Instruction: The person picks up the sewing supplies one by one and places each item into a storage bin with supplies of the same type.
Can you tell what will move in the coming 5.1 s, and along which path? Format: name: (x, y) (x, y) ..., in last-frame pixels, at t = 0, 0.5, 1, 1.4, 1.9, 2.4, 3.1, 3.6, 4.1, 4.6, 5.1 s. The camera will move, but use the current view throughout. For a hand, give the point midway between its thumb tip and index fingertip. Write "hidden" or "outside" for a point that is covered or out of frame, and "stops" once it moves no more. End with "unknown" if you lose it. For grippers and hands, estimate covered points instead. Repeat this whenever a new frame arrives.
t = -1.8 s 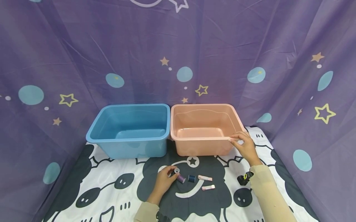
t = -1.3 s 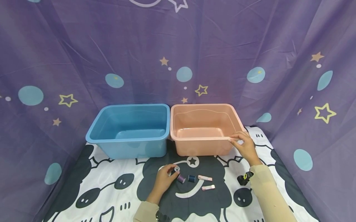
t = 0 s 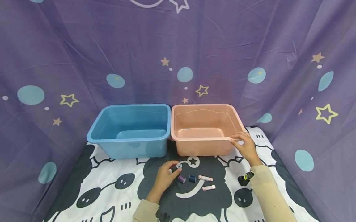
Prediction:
dark thread spool with white end: (179, 166) (180, 166) (181, 165) (182, 163) (182, 161) (183, 159) (183, 157) (184, 154) (184, 151) (184, 148) (184, 143)
left hand: (176, 166) (177, 166) (178, 165) (179, 163) (179, 161) (179, 159) (180, 156) (181, 154) (181, 151) (181, 147) (181, 143)

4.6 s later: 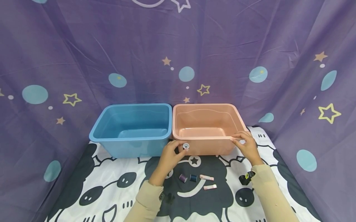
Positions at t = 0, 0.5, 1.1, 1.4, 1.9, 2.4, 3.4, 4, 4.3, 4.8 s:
dark thread spool with white end: (186, 147) (185, 143) (185, 141) (184, 139) (182, 135) (182, 134) (182, 130) (183, 129) (183, 128) (184, 127)
left hand: (183, 146) (182, 142) (182, 140) (182, 139) (180, 134) (180, 133) (180, 130) (181, 129) stops

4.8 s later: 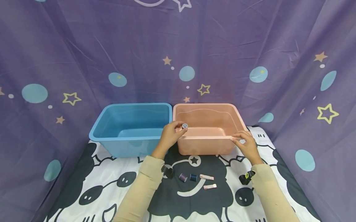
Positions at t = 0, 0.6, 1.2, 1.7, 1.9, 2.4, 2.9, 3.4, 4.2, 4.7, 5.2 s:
dark thread spool with white end: (185, 126) (186, 126) (187, 126) (187, 125) (187, 125) (187, 125) (187, 134) hidden hidden hidden hidden
left hand: (182, 126) (183, 126) (183, 125) (184, 125) (184, 125) (184, 125) (184, 124) (184, 125) (183, 131) (183, 135) (183, 141)

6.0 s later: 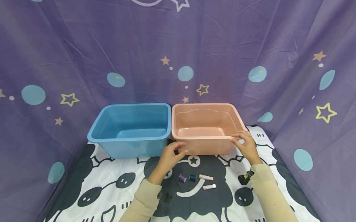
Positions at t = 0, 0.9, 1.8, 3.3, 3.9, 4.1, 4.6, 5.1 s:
left hand: (182, 148) (182, 155) (181, 160) (181, 166) (180, 169) (180, 170) (179, 172) (179, 173)

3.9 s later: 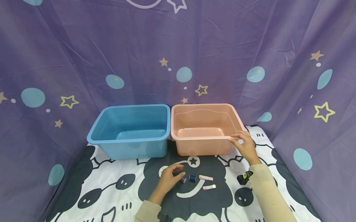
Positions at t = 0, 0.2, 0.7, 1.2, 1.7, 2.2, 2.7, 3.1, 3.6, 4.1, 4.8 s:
left hand: (180, 169) (180, 171) (179, 172) (179, 173) (178, 175) (178, 176) stops

